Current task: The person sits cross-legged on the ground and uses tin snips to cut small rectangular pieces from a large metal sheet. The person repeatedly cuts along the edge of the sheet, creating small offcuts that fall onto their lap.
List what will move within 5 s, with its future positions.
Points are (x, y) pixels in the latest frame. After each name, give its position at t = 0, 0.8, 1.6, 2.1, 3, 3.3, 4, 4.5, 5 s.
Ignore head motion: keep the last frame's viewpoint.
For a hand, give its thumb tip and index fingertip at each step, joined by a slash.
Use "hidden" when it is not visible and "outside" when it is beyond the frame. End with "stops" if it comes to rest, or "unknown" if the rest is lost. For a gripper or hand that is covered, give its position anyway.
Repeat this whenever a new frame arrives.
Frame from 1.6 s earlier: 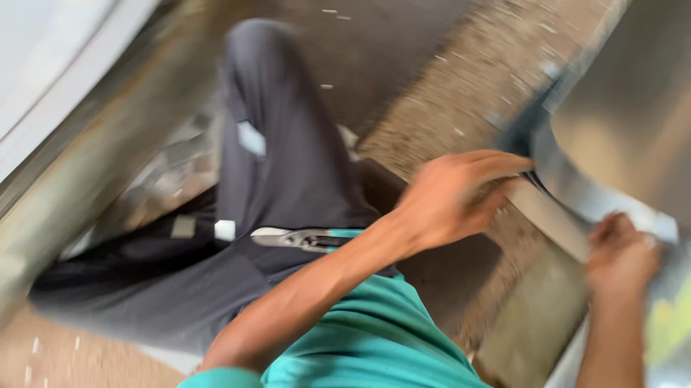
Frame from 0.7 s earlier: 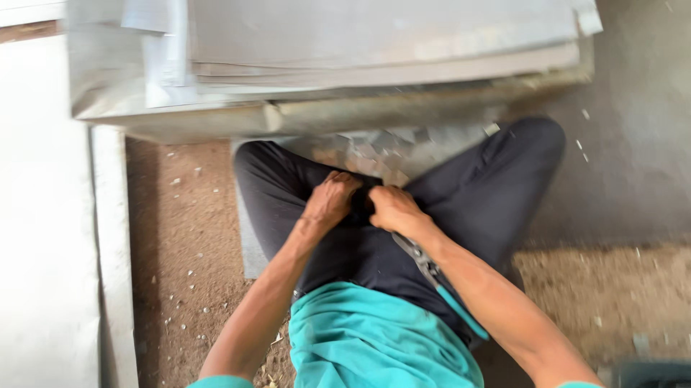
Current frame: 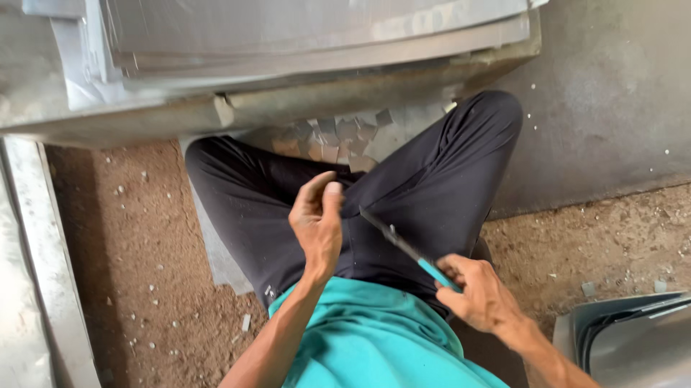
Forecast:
teal-handled tin snips: (412, 254) (427, 273) (407, 171) (486, 158) (352, 178) (356, 181) (446, 200) (426, 203) (427, 198)
large galvanized metal sheet: (313, 22) (313, 22) (313, 22) outside (287, 66) (292, 72) (318, 101) (335, 110) (342, 95)
left hand: (335, 184)/(332, 173) (392, 250)/(417, 284) outside (294, 102)/(258, 87) (285, 142)/(289, 142) (288, 149)/(291, 148) (382, 147)/(381, 154) (403, 160)/(399, 159) (402, 129)/(394, 133)
right hand: (441, 293)/(439, 271) (432, 251)/(420, 244) (417, 214)/(388, 202) (427, 198)/(421, 182) (373, 215)/(349, 202) (377, 212)/(367, 209) (442, 250)/(425, 221) (417, 246)/(406, 215) (424, 234)/(421, 230)

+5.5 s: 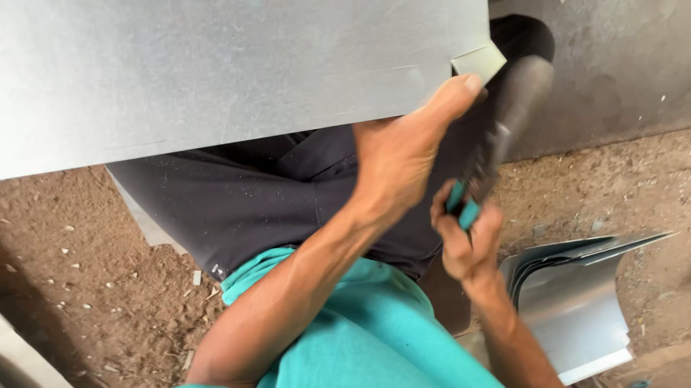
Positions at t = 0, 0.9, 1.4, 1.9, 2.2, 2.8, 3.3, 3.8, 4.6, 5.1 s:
teal-handled tin snips: (488, 156) (456, 167) (382, 199) (366, 160) (374, 161) (429, 174) (414, 152) (433, 152) (347, 176) (299, 168)
large galvanized metal sheet: (238, 65) (288, 39) (338, 25) (346, 15) (334, 21) (240, 56) (219, 62) (204, 53) (254, 18) (258, 28)
left hand: (475, 84)/(452, 68) (139, 151)/(136, 132) (259, 119)/(259, 93) (266, 120)/(274, 111) (261, 112)/(265, 107) (386, 85)/(389, 78) (389, 90)/(388, 75) (400, 52)/(390, 44) (150, 117)/(167, 111) (180, 127)/(185, 120)
right hand: (443, 216)/(437, 210) (438, 231)/(425, 220) (406, 262)/(383, 236) (389, 232)/(355, 185) (394, 216)/(384, 209) (406, 244)/(394, 194) (396, 221)/(389, 174) (439, 199)/(446, 180) (364, 237)/(348, 223) (322, 247)/(296, 203)

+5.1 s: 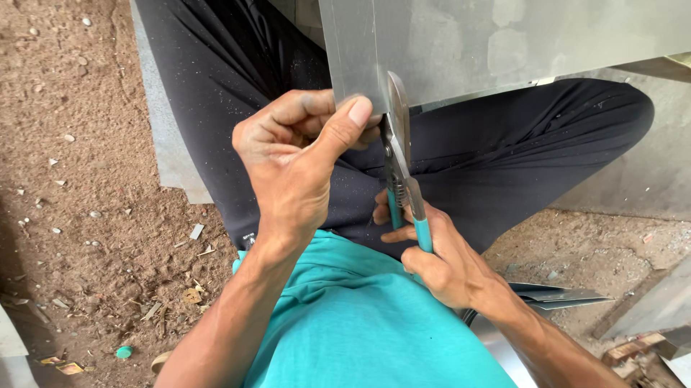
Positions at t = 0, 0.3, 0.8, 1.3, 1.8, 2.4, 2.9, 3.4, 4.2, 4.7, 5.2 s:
teal-handled tin snips: (403, 172) (405, 170) (449, 207) (482, 223) (480, 216) (483, 224) (436, 216) (429, 198) (499, 214) (483, 206) (480, 219)
large galvanized metal sheet: (491, 43) (483, 40) (415, 43) (368, 77) (376, 78) (413, 79) (528, 81) (522, 81) (355, 69) (342, 70) (338, 39)
left hand: (358, 108)/(358, 99) (353, 114)/(351, 110) (364, 74)/(379, 104) (494, 166)/(488, 157) (510, 162)/(496, 148) (373, 162)/(342, 109) (383, 140)/(385, 125) (388, 144)/(388, 137) (512, 143)/(509, 134) (496, 149)/(490, 133) (543, 155)/(516, 143)
right hand: (411, 259)/(381, 203) (412, 241)/(395, 224) (463, 277)/(418, 236) (450, 281)/(442, 232) (448, 263)/(441, 255) (458, 272)/(454, 267) (432, 288)/(406, 235) (430, 270)/(411, 239) (451, 277)/(447, 226) (445, 262)/(440, 230) (463, 257)/(464, 248)

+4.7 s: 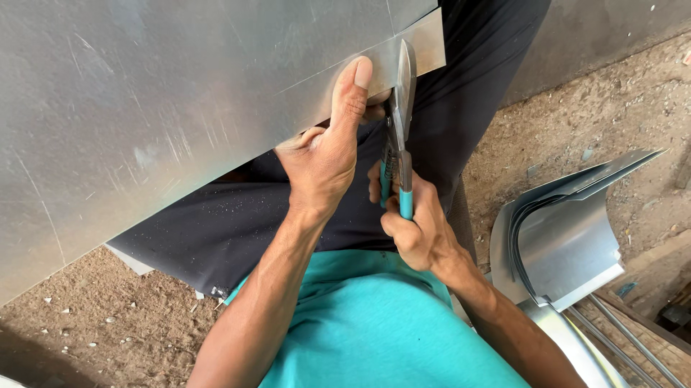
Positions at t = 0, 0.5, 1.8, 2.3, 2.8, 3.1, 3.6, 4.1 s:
teal-handled tin snips: (398, 145) (417, 154) (377, 216) (377, 216) (374, 216) (369, 203) (395, 188) (315, 199)
large galvanized metal sheet: (173, 92) (129, 67) (589, 76) (664, 236) (583, 232) stops
large galvanized metal sheet: hidden hidden outside outside outside outside (194, 13) (185, 8)
left hand: (362, 85)/(356, 68) (394, 71)/(368, 70) (415, 39)/(381, 37) unknown
right hand: (391, 219)/(376, 187) (425, 197)/(425, 187) (618, 166)/(620, 157) outside/(688, 315) (410, 241)/(440, 218) (399, 252)/(425, 229) (426, 226)/(416, 211) (358, 275)/(309, 229)

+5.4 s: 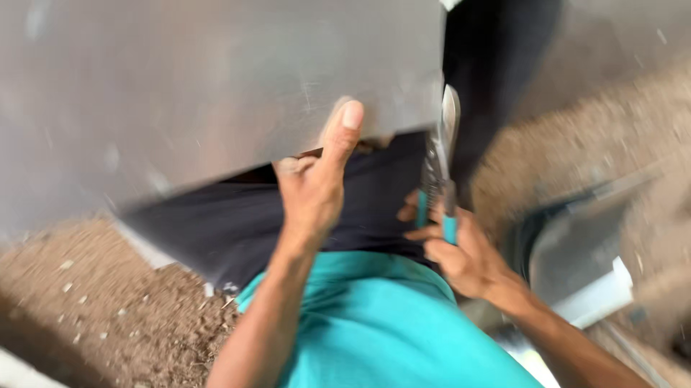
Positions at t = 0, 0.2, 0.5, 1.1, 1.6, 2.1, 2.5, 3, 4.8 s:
teal-handled tin snips: (441, 178) (411, 182) (406, 180) (429, 181) (394, 174) (349, 181) (354, 175) (417, 172) (390, 167)
large galvanized metal sheet: (205, 81) (221, 88) (213, 95) (209, 100) (231, 92) (313, 48) (298, 59) (230, 60) (145, 90)
left hand: (344, 114)/(350, 124) (374, 123)/(368, 110) (371, 132)/(365, 119) (415, 93)/(378, 86) (84, 185)/(67, 159) (245, 157)/(250, 145) (242, 161)/(245, 154) (295, 78)/(295, 116) outside
right hand: (426, 245)/(402, 197) (415, 253)/(392, 207) (404, 250)/(383, 206) (433, 225)/(430, 214) (403, 235)/(392, 228) (374, 256)/(339, 206) (382, 238)/(365, 224) (422, 229)/(396, 190) (396, 218)/(389, 217)

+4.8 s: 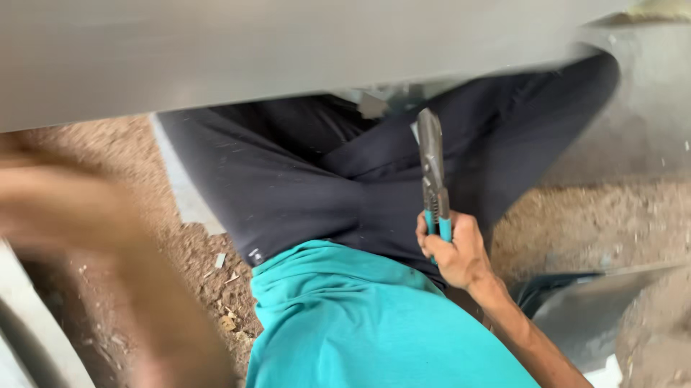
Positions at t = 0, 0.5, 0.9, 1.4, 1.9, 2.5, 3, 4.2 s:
teal-handled tin snips: (434, 189) (348, 182) (333, 179) (342, 171) (458, 212) (445, 203) (474, 218) (394, 183)
large galvanized metal sheet: (292, 45) (369, 50) (347, 47) (359, 49) (319, 80) (322, 90) (331, 65) (413, 50)
left hand: (6, 85)/(23, 69) (259, 134)/(259, 125) (258, 128)/(257, 125) outside/(215, 66) (450, 147)/(443, 138) (447, 153)/(442, 142) (515, 148)/(475, 121) (316, 140)/(322, 132)
right hand: (428, 236)/(420, 234) (366, 259)/(335, 215) (348, 255)/(324, 212) (368, 239)/(360, 233) (440, 279)/(427, 229) (428, 260)/(419, 246) (454, 263)/(450, 253) (405, 248)/(390, 222)

